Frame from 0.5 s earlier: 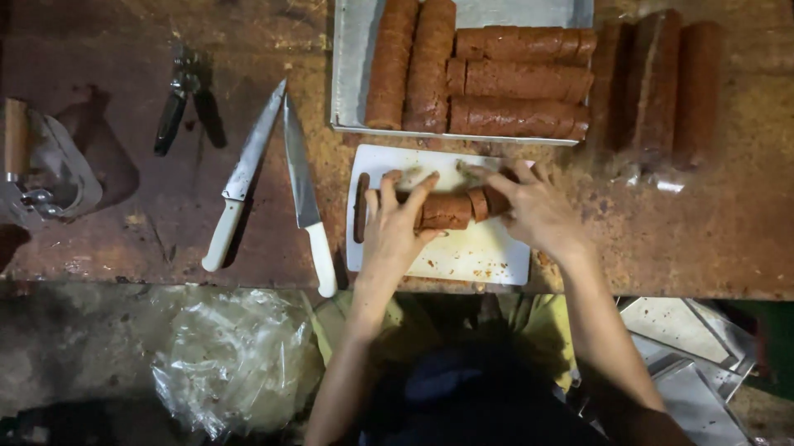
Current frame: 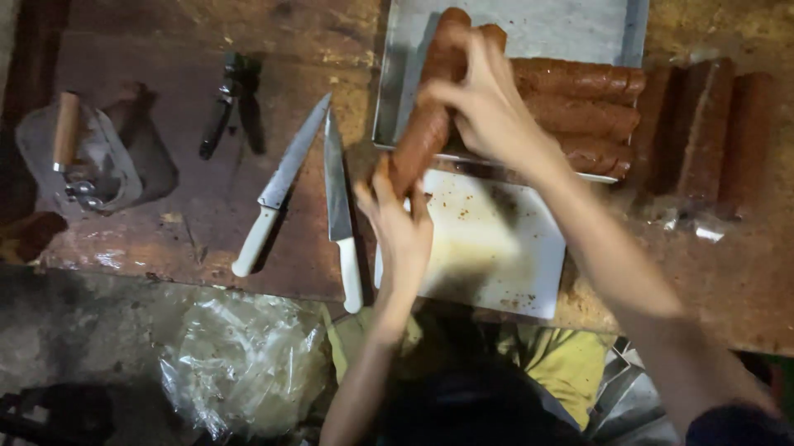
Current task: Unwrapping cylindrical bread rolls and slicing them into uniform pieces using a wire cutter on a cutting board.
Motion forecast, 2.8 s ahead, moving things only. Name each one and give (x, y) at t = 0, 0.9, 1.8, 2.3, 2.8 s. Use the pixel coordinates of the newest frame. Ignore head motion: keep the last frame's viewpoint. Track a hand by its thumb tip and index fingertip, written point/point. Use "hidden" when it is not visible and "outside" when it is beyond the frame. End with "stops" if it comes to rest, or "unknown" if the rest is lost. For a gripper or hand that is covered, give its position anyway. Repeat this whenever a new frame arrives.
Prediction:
sliced brown bread roll: (429, 105) (476, 89) stops
whole brown bread roll: hidden outside (492, 209) (478, 217) (464, 229)
clear plastic wrapper: hidden outside (466, 237) (316, 322) (253, 357)
left hand: (415, 183)/(383, 155) (391, 192)/(383, 184) (460, 238)/(475, 226) (262, 369)/(258, 358) (282, 417)/(281, 416)
right hand: (470, 108)/(427, 96) outside (487, 280)/(493, 231) (498, 251)/(471, 215) (457, 272)/(451, 215)

